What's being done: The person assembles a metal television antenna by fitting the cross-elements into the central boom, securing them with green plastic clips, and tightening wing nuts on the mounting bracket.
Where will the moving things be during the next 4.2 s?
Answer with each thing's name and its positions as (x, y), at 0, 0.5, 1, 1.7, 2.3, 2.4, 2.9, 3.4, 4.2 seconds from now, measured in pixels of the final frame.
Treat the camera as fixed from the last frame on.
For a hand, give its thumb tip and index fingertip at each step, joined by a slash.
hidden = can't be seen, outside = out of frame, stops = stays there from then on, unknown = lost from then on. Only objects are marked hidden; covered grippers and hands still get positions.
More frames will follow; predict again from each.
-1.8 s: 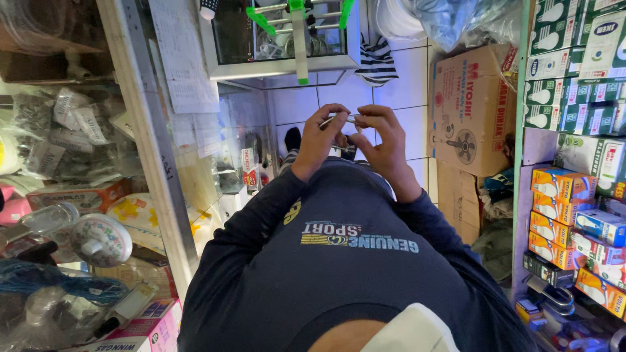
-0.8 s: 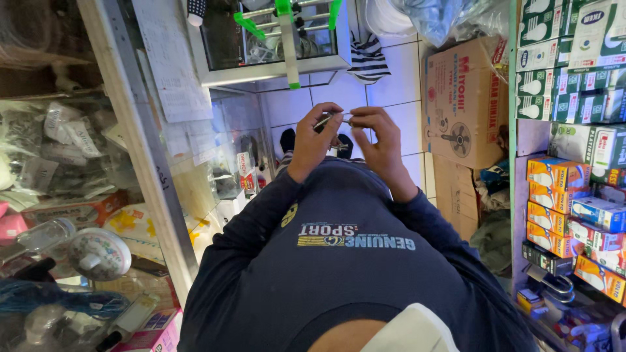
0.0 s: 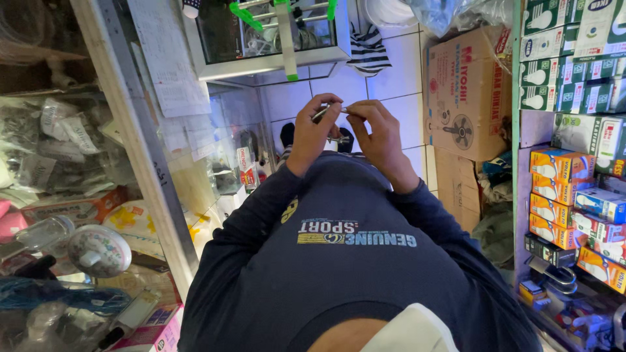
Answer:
metal U-bolt mounting bracket: (330, 116) (329, 119) (345, 130) (379, 171) (318, 153) (305, 141) (282, 81) (274, 39) outside
metal wing nut: (346, 110) (350, 114) (363, 126) (391, 163) (336, 142) (323, 131) (305, 75) (294, 32) outside
metal wing nut: (343, 140) (343, 143) (357, 152) hidden hidden hidden (294, 100) (289, 60) outside
left hand: (339, 107)/(341, 101) (339, 108)/(341, 104) (354, 121)/(354, 115) (384, 167)/(379, 156) (319, 143)/(316, 136) (309, 130)/(306, 124) (288, 71)/(285, 62) (273, 24)/(280, 22) outside
right hand: (352, 118)/(353, 109) (352, 121)/(353, 109) (364, 133)/(370, 115) (396, 164)/(384, 154) (340, 147)/(335, 138) (331, 135)/(328, 129) (308, 81)/(298, 75) (298, 39)/(291, 27) outside

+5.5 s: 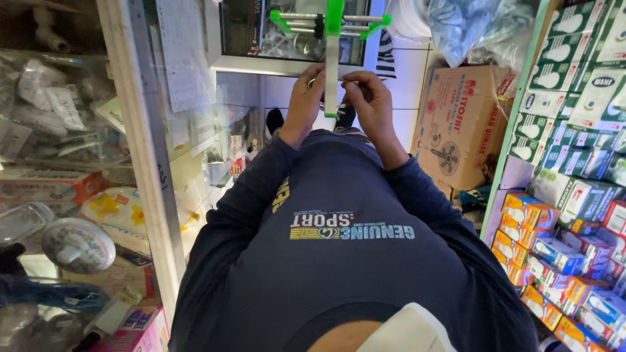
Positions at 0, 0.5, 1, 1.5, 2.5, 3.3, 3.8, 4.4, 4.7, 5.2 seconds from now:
metal U-bolt mounting bracket: (319, 90) (323, 77) (318, 74) (330, 72) (328, 78) (327, 77) (329, 77) (318, 77) (318, 65) (330, 64)
metal wing nut: hidden hidden hidden (332, 101) (334, 99) (332, 100) (333, 100) (339, 91) (342, 87) (344, 87)
left hand: (326, 72)/(333, 69) (327, 62)/(333, 60) (322, 62)/(325, 54) (320, 65)/(323, 56) (325, 71)/(324, 55) (322, 74)/(322, 55) (321, 68)/(323, 55) (328, 69)/(329, 56) (328, 56)/(335, 50) (332, 49)/(339, 49)
right hand: (353, 84)/(348, 78) (349, 76)/(349, 66) (346, 72)/(343, 65) (344, 71)/(345, 56) (346, 71)/(345, 55) (347, 74)/(347, 53) (353, 69)/(344, 63) (351, 72)/(342, 64) (357, 60)/(355, 45) (359, 55)/(352, 53)

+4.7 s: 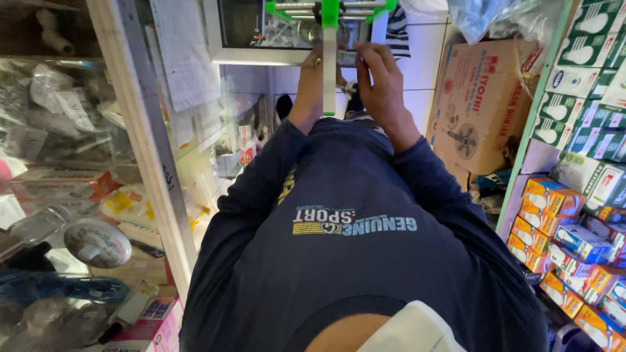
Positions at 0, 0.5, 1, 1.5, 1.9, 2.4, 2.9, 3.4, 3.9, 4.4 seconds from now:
metal U-bolt mounting bracket: (323, 66) (335, 67) stops
metal wing nut: (352, 69) (355, 57) (361, 62) (359, 64) (365, 63) (363, 66) (360, 62) (359, 59) (358, 58) hidden
left hand: (333, 57)/(340, 50) (336, 52)/(344, 50) (332, 57)/(340, 53) (339, 58)/(344, 55) (337, 57)/(343, 55) (335, 57)/(342, 58) (331, 58)/(336, 53) (331, 63)/(335, 52) (330, 59)/(331, 51) (320, 57)/(329, 55)
right hand: (361, 63)/(359, 49) (364, 56)/(356, 55) (366, 61)/(363, 44) (360, 66)/(355, 62) (360, 69)/(365, 50) (368, 64)/(362, 53) (356, 71)/(360, 50) (359, 66)/(357, 51) (356, 64)/(359, 45) (350, 68)/(354, 60)

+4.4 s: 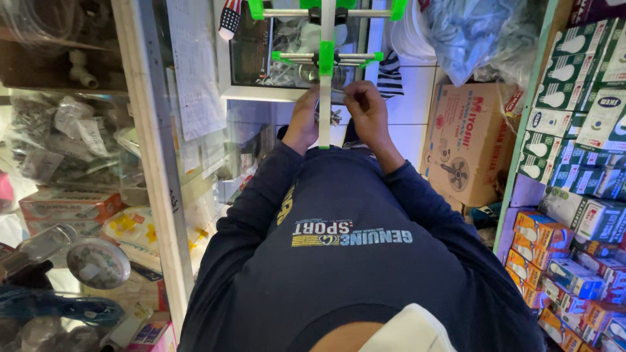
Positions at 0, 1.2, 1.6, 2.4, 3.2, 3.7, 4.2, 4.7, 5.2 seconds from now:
metal U-bolt mounting bracket: (333, 101) (330, 101) (328, 101) (329, 107) (341, 104) (339, 101) (342, 99) (359, 77) (426, 46)
metal wing nut: hidden (347, 94) (353, 84) (347, 100) (366, 91) hidden hidden hidden hidden
metal wing nut: (335, 116) (336, 119) (341, 114) hidden (358, 118) (351, 115) (354, 112) (365, 94) (439, 62)
left hand: (320, 88)/(328, 86) (318, 90)/(326, 92) (322, 87)/(332, 88) (316, 94)/(324, 92) (342, 92)/(346, 89) (335, 86)/(341, 88) (345, 89)/(346, 89) (352, 67)/(361, 65) (424, 33)/(429, 26)
right hand: (347, 98)/(350, 92) (348, 102)/(345, 90) (353, 94)/(350, 75) (345, 105)/(346, 95) (368, 88)/(361, 88) (364, 91)/(362, 84) (368, 84)/(367, 81) (386, 65)/(377, 71) (451, 28)/(443, 32)

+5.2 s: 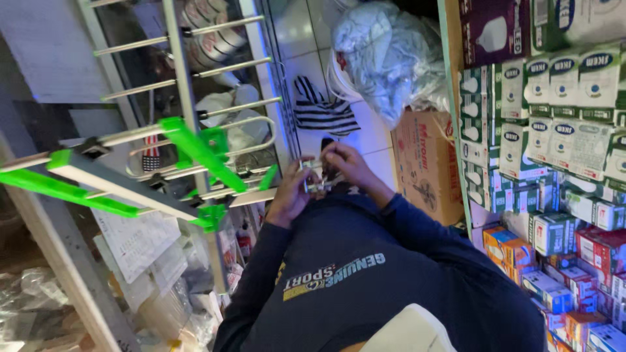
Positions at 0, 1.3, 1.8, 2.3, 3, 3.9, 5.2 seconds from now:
metal U-bolt mounting bracket: (313, 176) (422, 30) outside outside outside outside outside
metal wing nut: hidden (470, 22) outside hidden hidden hidden hidden
metal wing nut: (327, 185) (429, 62) (413, 18) (424, 14) outside outside outside
left hand: (308, 169)/(312, 159) (431, 22)/outside outside outside outside outside outside
right hand: (329, 156)/(325, 158) (475, 25)/(472, 3) outside (470, 1)/(435, 9) outside outside outside

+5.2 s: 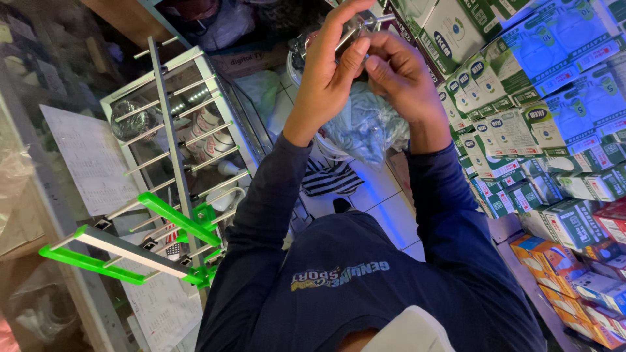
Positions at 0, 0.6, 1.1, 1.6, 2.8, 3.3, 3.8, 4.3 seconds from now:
metal U-bolt mounting bracket: (360, 34) (357, 31) (350, 36) (349, 33) (346, 31) (345, 41) (370, 26) (358, 21)
metal wing nut: (368, 58) (367, 57) (367, 56) (364, 62) (371, 56) (370, 62) (395, 48) (402, 32)
left hand: (366, 39)/outside (359, 39)/(359, 9) (351, 37)/(351, 6) (347, 24)/(353, 2) (344, 23)/(346, 4) (335, 29)/(346, 4) (360, 25)/outside (366, 0)/outside
right hand: (371, 58)/(358, 44) (374, 46)/(369, 51) (364, 59)/(359, 57) (377, 55)/(367, 55) (369, 57)/(358, 54) (380, 58)/(365, 52) (409, 38)/(389, 40) (397, 36)/(396, 22)

